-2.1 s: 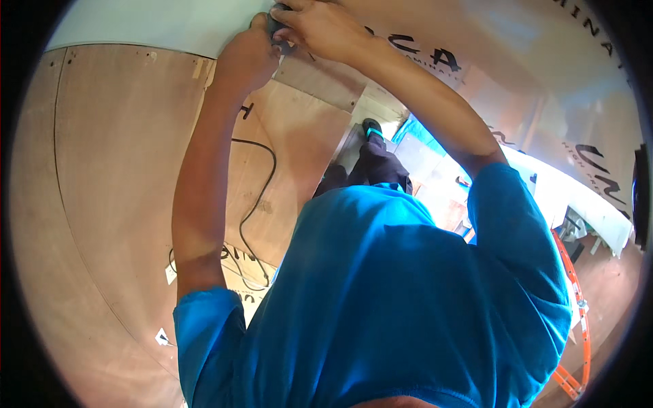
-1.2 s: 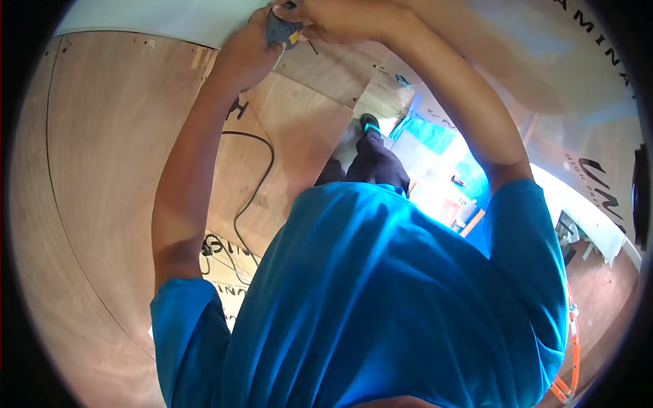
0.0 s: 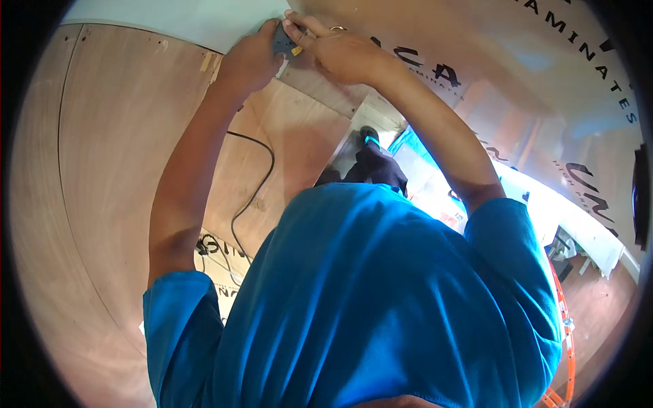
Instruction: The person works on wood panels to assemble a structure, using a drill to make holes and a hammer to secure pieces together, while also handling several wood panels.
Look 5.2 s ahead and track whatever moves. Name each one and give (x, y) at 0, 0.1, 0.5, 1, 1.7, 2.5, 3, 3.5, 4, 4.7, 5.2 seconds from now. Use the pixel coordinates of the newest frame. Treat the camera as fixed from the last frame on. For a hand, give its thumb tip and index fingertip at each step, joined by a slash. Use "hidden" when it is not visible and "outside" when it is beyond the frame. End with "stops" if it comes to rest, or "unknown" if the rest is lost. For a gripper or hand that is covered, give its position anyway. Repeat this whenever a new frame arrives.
grey and yellow corded drill: (284, 42) (285, 41) (287, 42) (284, 39) (235, 122) (204, 199) (219, 210) (231, 226) (263, 255) (275, 275) (267, 279)
left hand: (278, 56)/(274, 23) (279, 55)/(275, 23) (276, 56)/(273, 25) (270, 50)/(270, 18) (235, 151)/(210, 107) (208, 229)/(186, 206) (223, 238)/(197, 217) (244, 249)/(226, 239) (279, 271)/(253, 264) (288, 293)/(264, 283) (277, 298)/(260, 287)
right hand: (324, 53)/(286, 27) (323, 51)/(284, 26) (324, 49)/(279, 31) (315, 42)/(273, 24) (304, 57)/(308, 56) (302, 82)/(298, 63) (303, 69)/(307, 47) (320, 71)/(313, 62) (286, 105)/(279, 102) (282, 128)/(280, 101) (275, 142)/(267, 130)

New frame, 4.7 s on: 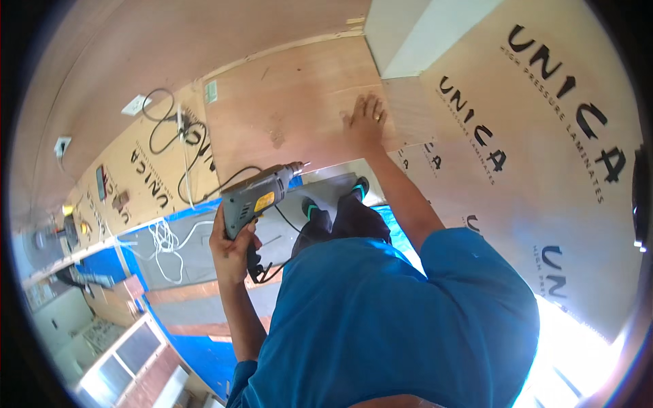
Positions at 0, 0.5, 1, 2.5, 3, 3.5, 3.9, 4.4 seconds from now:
grey and yellow corded drill: (255, 198) (245, 193) (396, 141) (429, 117) (420, 119) (414, 117) (420, 122) (423, 130)
left hand: (253, 224)/(234, 197) (237, 218)/(227, 196) (380, 155)/(388, 126) (413, 112)/(431, 107) (415, 125)/(410, 115) (401, 112)/(419, 101) (411, 122)/(420, 112) (394, 115)/(405, 113)
right hand: (343, 110)/(362, 93) (340, 111)/(343, 98) (391, 172)/(387, 166) (400, 176)/(400, 169) (376, 184)/(373, 175) (378, 179)/(377, 171) (405, 156)/(413, 146) (395, 119)/(428, 100)

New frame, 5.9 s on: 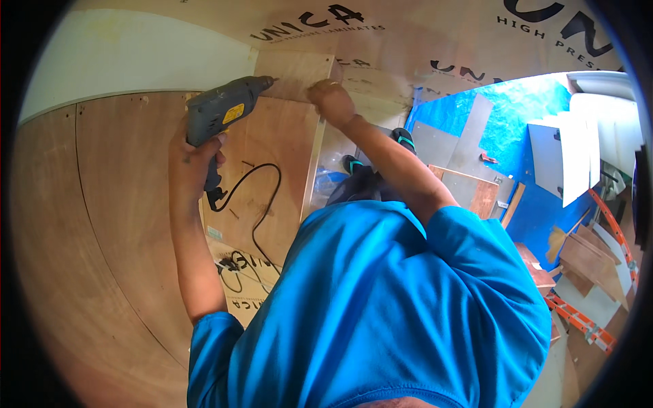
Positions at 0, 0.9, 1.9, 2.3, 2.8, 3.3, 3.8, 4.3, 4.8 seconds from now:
grey and yellow corded drill: (222, 109) (215, 115) (205, 157) (219, 199) (240, 166) (277, 62) (283, 60) (295, 46) (292, 49)
left hand: (223, 136)/(216, 119) (217, 144)/(208, 125) (204, 182)/(202, 168) (223, 225)/(218, 213) (243, 189)/(233, 174) (275, 82)/(272, 62) (277, 78)/(276, 58) (270, 58)/(294, 27) (268, 63)/(285, 28)
right hand: (318, 103)/(310, 97) (313, 92)/(308, 85) (349, 100)/(341, 102) (345, 80)/(333, 82) (347, 80)/(345, 86) (424, 145)/(422, 144) (432, 169)/(429, 170) (421, 152)/(419, 153) (384, 115)/(384, 114)

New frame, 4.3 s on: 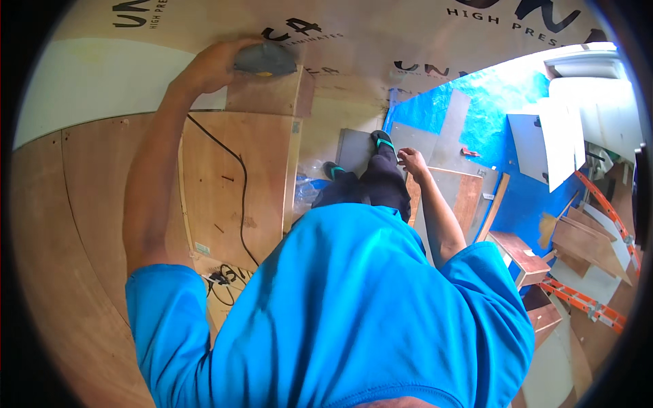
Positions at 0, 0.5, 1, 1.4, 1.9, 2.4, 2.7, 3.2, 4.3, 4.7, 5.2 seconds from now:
grey and yellow corded drill: (263, 60) (260, 63) (262, 62) (261, 61) (262, 59) (259, 60) (261, 61) (261, 60) (253, 57) (183, 129) (212, 223)
left hand: (240, 74)/(261, 41) (239, 79)/(252, 43) (247, 81)/(254, 49) (252, 77)/(255, 45) (252, 76)/(257, 46) (251, 77)/(256, 44) (252, 79)/(256, 49) (253, 77)/(256, 46) (234, 73)/(246, 35) (185, 151)/(179, 136) (218, 239)/(224, 229)
right hand: (399, 152)/(398, 153) (358, 119)/(358, 118) (306, 49)/(300, 40) (280, 57)/(275, 40) (272, 56)/(269, 35) (273, 55)/(273, 36) (274, 56)/(272, 38) (273, 56)/(272, 38) (275, 53)/(277, 39) (291, 85)/(285, 72) (280, 81)/(274, 71)

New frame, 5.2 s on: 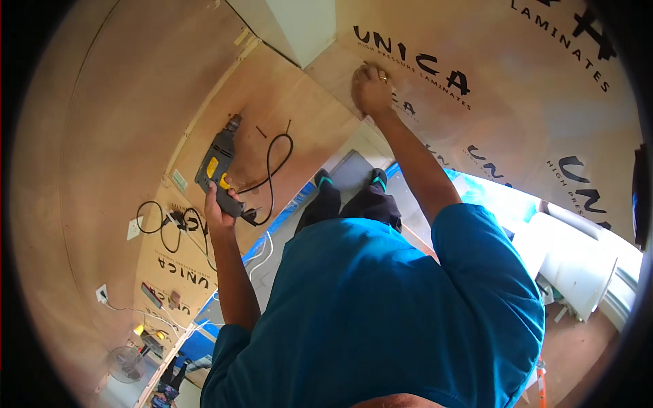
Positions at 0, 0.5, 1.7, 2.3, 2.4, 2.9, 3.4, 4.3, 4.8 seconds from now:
plywood board with green sticker: (263, 135) (263, 135) (263, 135) (263, 135) (263, 135) (263, 135) (263, 135) (263, 135) (253, 147)
left hand: (209, 183)/(219, 176) (208, 179)/(222, 172) (356, 168)/(360, 166) (342, 126)/(345, 117) (343, 126)/(346, 117) (345, 130)/(350, 122) (356, 167)/(361, 169) (335, 269)/(338, 270) (261, 208)/(266, 197)
right hand: (362, 84)/(363, 72) (367, 104)/(366, 101) (388, 100)/(380, 102) (382, 93)/(367, 89) (371, 101)/(363, 90) (376, 94)/(365, 98) (386, 117)/(385, 112) (351, 97)/(350, 81) (343, 107)/(341, 97)

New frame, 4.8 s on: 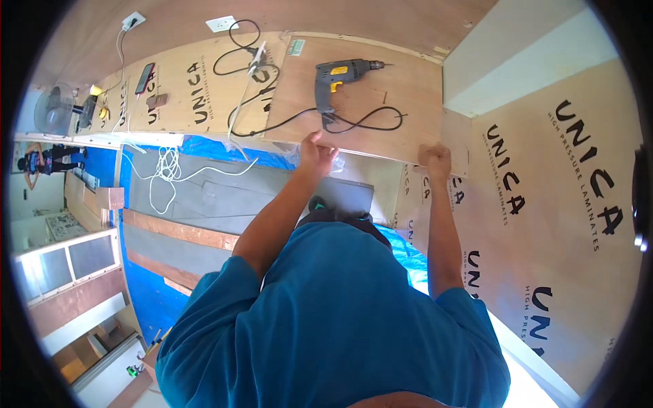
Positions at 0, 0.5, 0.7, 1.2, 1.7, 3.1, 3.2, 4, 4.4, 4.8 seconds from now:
plywood board with green sticker: (359, 99) (360, 100) (359, 100) (356, 100) (354, 105) (242, 84) (240, 84) (238, 78) (250, 76) (250, 76)
thin narrow plywood sheet: hidden hidden hidden hidden hidden (365, 112) (365, 112) (365, 112) (365, 112) (377, 142)
left hand: (316, 131)/(325, 131) (322, 145)/(326, 143) (323, 154)/(326, 152) (317, 148)/(318, 141) (313, 155)/(314, 148) (185, 136)/(188, 137) (181, 133)/(183, 134) (253, 144)/(255, 145) (326, 145)/(327, 148) (337, 149)/(341, 151)
right hand: (431, 151)/(436, 146) (445, 140)/(441, 148) (446, 144)/(442, 153) (442, 148)/(437, 154) (442, 159)/(437, 167) (288, 116)/(292, 121) (281, 113)/(285, 120) (425, 151)/(436, 152) (386, 107)/(396, 86) (385, 120)/(394, 117)

